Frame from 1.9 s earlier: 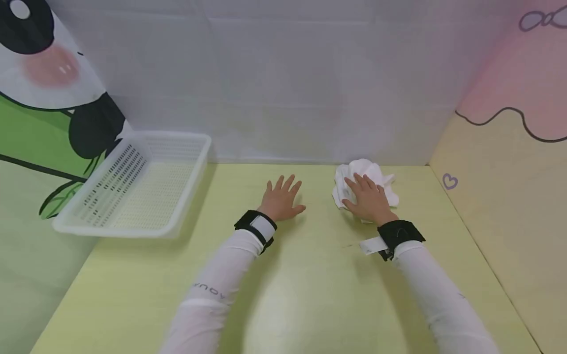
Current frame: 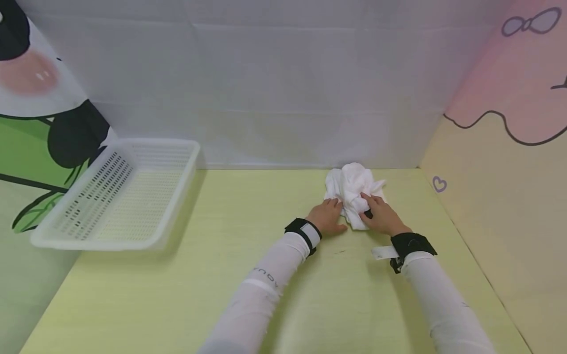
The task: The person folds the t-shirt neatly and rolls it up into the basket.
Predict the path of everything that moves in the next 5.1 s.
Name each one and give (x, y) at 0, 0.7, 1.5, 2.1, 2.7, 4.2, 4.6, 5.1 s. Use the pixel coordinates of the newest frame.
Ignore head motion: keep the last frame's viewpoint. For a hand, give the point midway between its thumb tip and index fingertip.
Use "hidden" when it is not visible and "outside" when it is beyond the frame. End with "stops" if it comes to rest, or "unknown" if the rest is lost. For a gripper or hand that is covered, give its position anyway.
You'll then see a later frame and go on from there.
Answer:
white t-shirt: (353, 194) (344, 198) (319, 208) (301, 218) (297, 219) (297, 221) (304, 217) (307, 210)
left hand: (335, 215) (323, 221) (296, 232) (277, 243) (271, 237) (262, 229) (247, 223) (233, 216)
right hand: (352, 204) (342, 210) (316, 221) (296, 231) (294, 229) (304, 224) (330, 210) (355, 201)

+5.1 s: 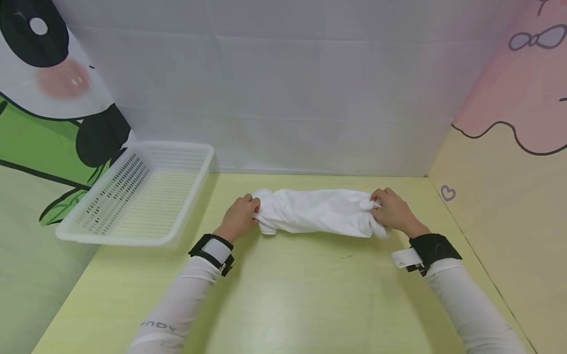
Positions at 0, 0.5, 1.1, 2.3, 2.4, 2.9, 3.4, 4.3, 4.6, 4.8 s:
white t-shirt: (317, 212) (319, 208) (325, 212) (323, 217) (323, 216) (323, 216) (323, 216) (325, 223) (325, 219) (326, 210)
left hand: (245, 216) (241, 209) (237, 203) (259, 212) (260, 207) (265, 197) (268, 193) (263, 201) (260, 193) (258, 186)
right hand: (364, 205) (372, 204) (380, 198) (360, 214) (360, 205) (351, 191) (354, 188) (356, 207) (361, 200) (364, 191)

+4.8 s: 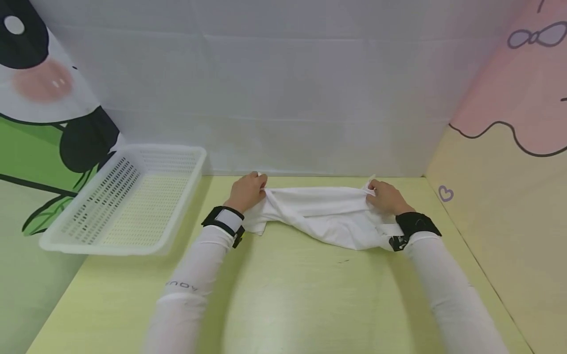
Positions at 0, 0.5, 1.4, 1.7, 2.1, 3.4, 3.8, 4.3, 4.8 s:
white t-shirt: (322, 213) (330, 207) (320, 221) (320, 221) (320, 221) (318, 227) (317, 227) (310, 221) (308, 219)
left hand: (252, 189) (237, 188) (230, 217) (245, 206) (261, 196) (259, 202) (246, 200) (233, 185) (230, 177)
right hand: (360, 193) (373, 185) (379, 190) (373, 187) (366, 184) (364, 203) (369, 189) (371, 170) (370, 166)

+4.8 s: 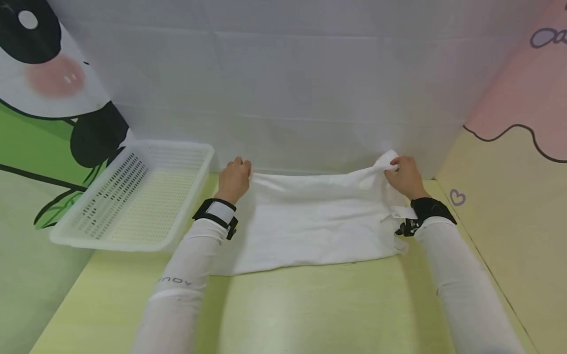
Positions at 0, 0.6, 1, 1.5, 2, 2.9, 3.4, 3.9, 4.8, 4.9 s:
white t-shirt: (315, 220) (315, 227) (315, 227) (315, 227) (315, 227) (316, 216) (314, 209) stops
left hand: (238, 176) (241, 186) (244, 211) (244, 239) (235, 259) (229, 229) (228, 209) (231, 197) (229, 210) (229, 212)
right hand: (381, 168) (380, 178) (373, 198) (363, 236) (375, 251) (385, 220) (381, 196) (376, 183) (357, 219) (357, 221)

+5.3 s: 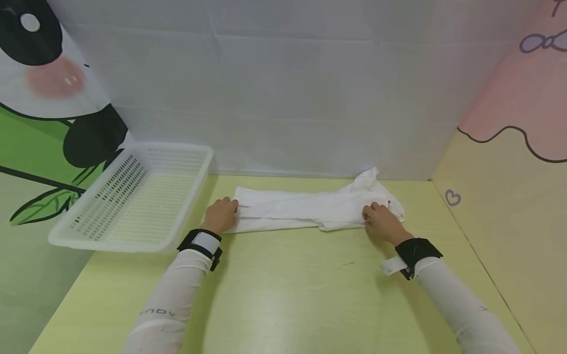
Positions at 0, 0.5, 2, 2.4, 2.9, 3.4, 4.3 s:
white t-shirt: (312, 210) (311, 211) (317, 217) (316, 216) (315, 217) (317, 222) (323, 234)
left hand: (225, 215) (221, 206) (225, 226) (227, 229) (227, 234) (226, 241) (242, 235)
right hand: (358, 220) (361, 215) (365, 220) (352, 234) (358, 234) (383, 245) (371, 243)

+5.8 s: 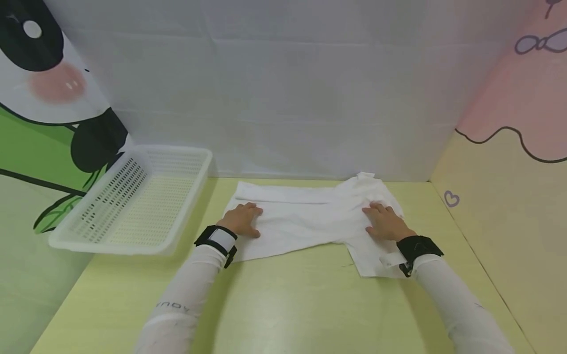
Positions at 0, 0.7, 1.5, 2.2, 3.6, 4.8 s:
white t-shirt: (317, 217) (318, 215) (318, 215) (320, 221) (323, 237) (321, 231)
left hand: (252, 223) (243, 231) (235, 247) (234, 247) (218, 240) (222, 236)
right hand: (356, 218) (372, 225) (380, 259) (378, 262) (404, 262) (380, 217)

